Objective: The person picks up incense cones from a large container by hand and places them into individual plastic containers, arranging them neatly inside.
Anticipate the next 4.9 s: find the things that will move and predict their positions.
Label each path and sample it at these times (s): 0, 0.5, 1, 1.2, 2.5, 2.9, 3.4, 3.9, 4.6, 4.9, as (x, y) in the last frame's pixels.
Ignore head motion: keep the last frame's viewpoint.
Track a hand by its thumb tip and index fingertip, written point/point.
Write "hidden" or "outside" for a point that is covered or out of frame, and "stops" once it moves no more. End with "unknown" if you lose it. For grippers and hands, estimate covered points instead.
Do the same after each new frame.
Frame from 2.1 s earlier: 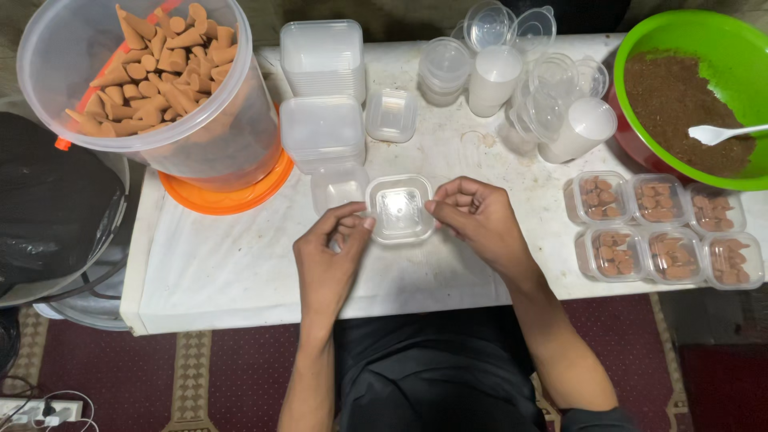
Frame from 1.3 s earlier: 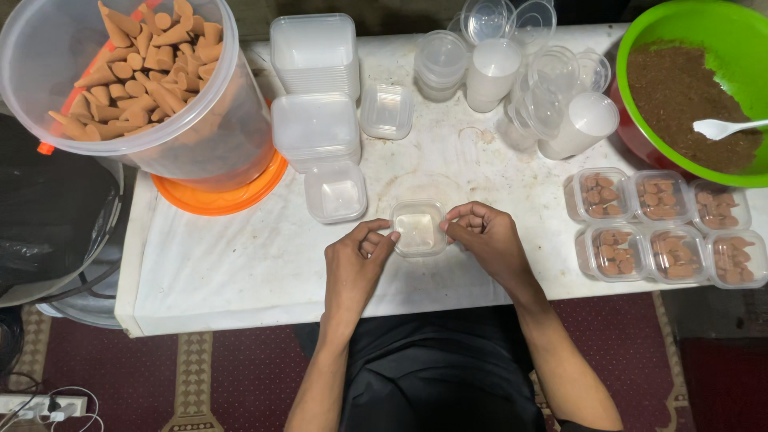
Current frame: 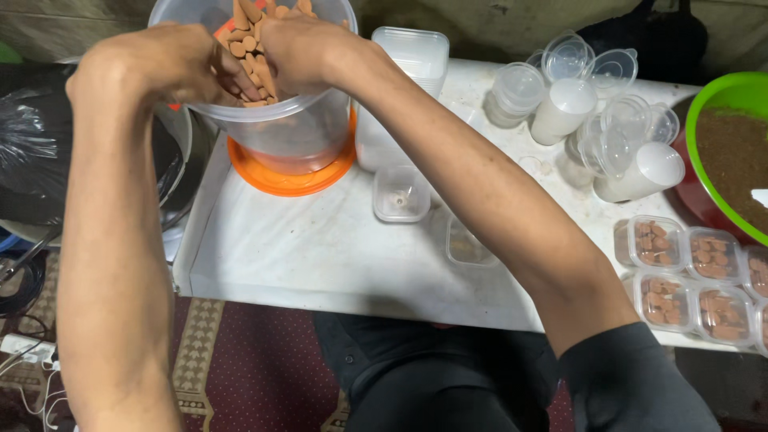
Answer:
brown incense cone: hidden hidden (252, 59) (302, 60) hidden hidden hidden hidden hidden (458, 228)
brown incense cone: hidden hidden (282, 53) (376, 64) hidden hidden hidden hidden hidden (469, 230)
left hand: (224, 106)/(243, 103) (243, 71)/(231, 74) (253, 64)/(246, 55) (331, 69)/(312, 53) (456, 224)/(461, 224) (454, 224)/(459, 227) (457, 224)/(462, 224) (455, 225)/(462, 222) (463, 231)/(470, 220) (414, 216)/(438, 200)
right hand: (277, 69)/(287, 74) (294, 95)/(291, 96) (288, 68)/(285, 46) (368, 55)/(382, 39) (479, 232)/(481, 233) (481, 230)/(483, 229) (481, 232)/(480, 228) (483, 233)/(483, 228) (477, 232)/(480, 223) (470, 194)/(473, 188)

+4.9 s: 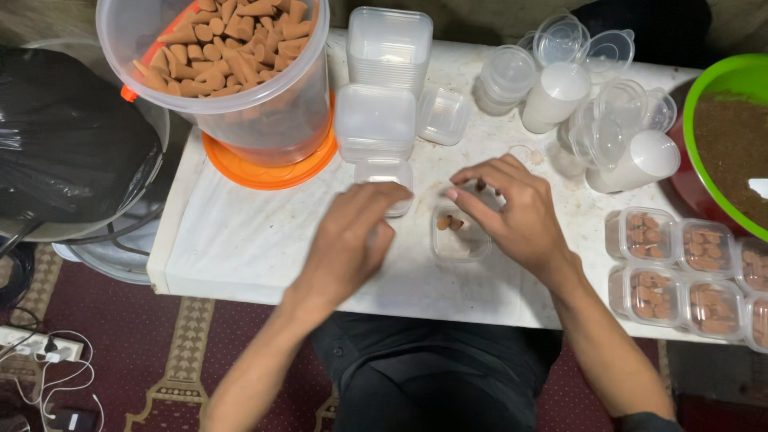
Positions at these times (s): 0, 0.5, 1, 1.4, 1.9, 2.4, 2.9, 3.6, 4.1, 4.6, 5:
brown incense cone: hidden hidden hidden hidden (343, 81) (460, 225) hidden hidden hidden hidden (444, 234)
brown incense cone: hidden hidden hidden hidden (398, 75) (482, 234) (469, 225) stops
left hand: (388, 214)/(413, 197) (160, 16)/outside (175, 30)/(186, 20) (158, 28)/(163, 29) (341, 58)/(333, 74) (454, 235)/(460, 229) (448, 229)/(459, 221) (437, 234)/(457, 223) (438, 229)/(451, 223) (449, 227)/(452, 219) (356, 185)/(360, 168)
right hand: (448, 190)/(452, 182) (267, 31)/(255, 29) outside/(273, 3) (262, 1)/outside (392, 58)/(402, 47) (500, 231)/(494, 220) (477, 226)/(482, 222) (481, 226)/(481, 213) (482, 225)/(483, 214) (481, 222)/(484, 211) (464, 152)/(462, 142)

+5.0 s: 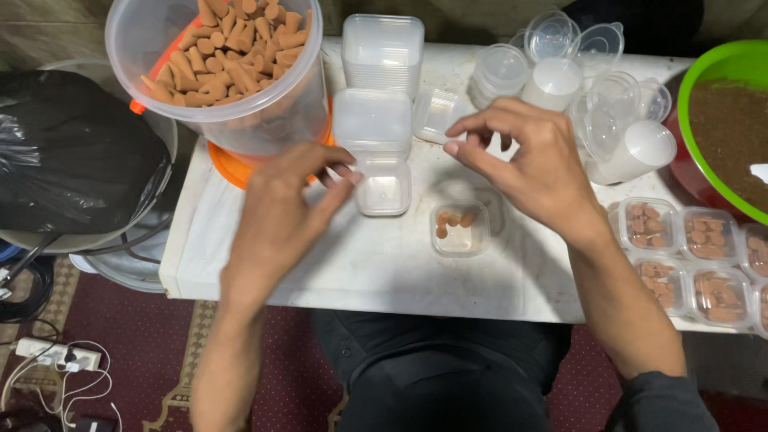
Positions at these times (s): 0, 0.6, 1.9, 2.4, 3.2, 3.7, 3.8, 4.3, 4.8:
brown incense cone: hidden hidden (226, 30) (459, 214) (467, 232) stops
brown incense cone: hidden hidden (281, 35) (512, 200) (480, 234) stops
left hand: (351, 180)/(354, 164) (188, 69)/(181, 50) (226, 40)/(197, 15) (468, 221)/(466, 210) (460, 234)/(463, 232) (457, 234)/(464, 229) (457, 234)/(464, 228) (464, 235)/(466, 227) (468, 231)/(466, 226)
right hand: (454, 145)/(451, 135) (245, 51)/(240, 43) (282, 43)/(283, 36) (519, 204)/(510, 190) (483, 235)/(489, 236) (477, 237)/(490, 232) (475, 235)/(490, 231) (485, 234)/(490, 227) (483, 232)/(488, 228)

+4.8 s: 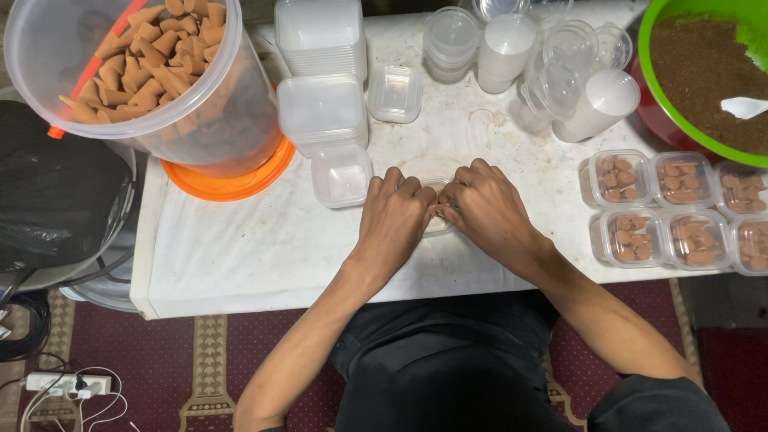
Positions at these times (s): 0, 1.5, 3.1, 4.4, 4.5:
brown incense cone: (433, 210) (417, 212) stops
brown incense cone: hidden hidden (258, 42) (432, 221) (432, 222)
left hand: (429, 210)/(427, 205) (221, 173)/(222, 165) unknown
right hand: (445, 209)/(450, 203) (360, 115)/(366, 112) (236, 32)/(244, 30) (436, 225)/(434, 222) (434, 224)/(434, 221)

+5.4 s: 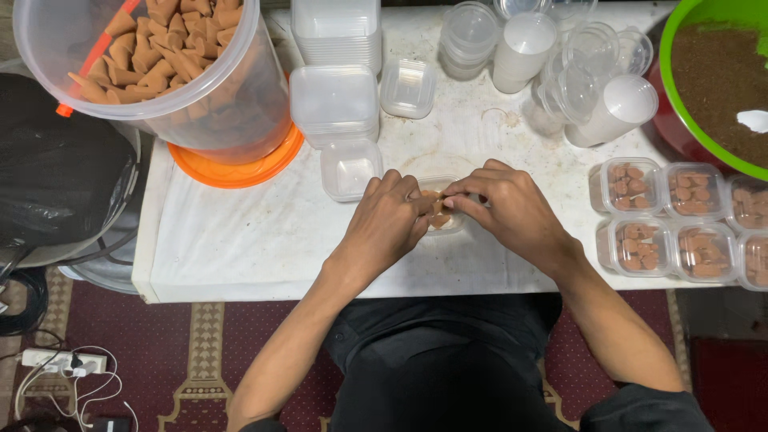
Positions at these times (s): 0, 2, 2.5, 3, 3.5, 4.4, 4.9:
brown incense cone: (431, 217) hidden hidden (390, 226) hidden hidden hidden
brown incense cone: hidden hidden hidden hidden (418, 213) (437, 212) (430, 225)
brown incense cone: hidden hidden hidden (320, 67) (453, 214) (453, 217) (452, 225)
right hand: (447, 201)/(446, 196) (174, 37)/(180, 37) (173, 64)/(176, 53) (350, 101)/(354, 88) (459, 215)/(453, 204) (461, 224)/(465, 221) (469, 204)/(468, 199)

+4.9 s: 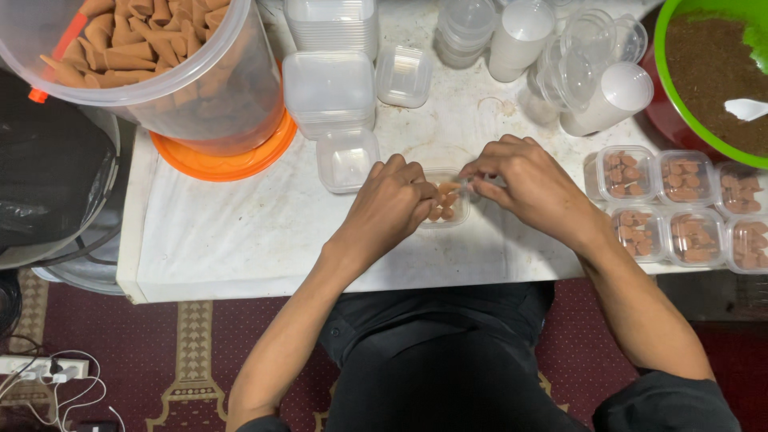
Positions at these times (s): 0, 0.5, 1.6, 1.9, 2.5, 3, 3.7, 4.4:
left hand: (431, 207)/(434, 204) (431, 215)/(430, 211) (421, 195)/(427, 190) (421, 193)/(424, 189) (436, 192)/(434, 190) (437, 188)/(432, 186) (432, 201)/(429, 194) (427, 196)/(420, 199)
right hand: (468, 192)/(466, 188) (447, 205)/(445, 202) (449, 192)/(447, 185) (456, 194)/(457, 188) (460, 203)/(461, 199) (459, 201)/(459, 195) (464, 184)/(462, 178) (462, 199)/(462, 192)

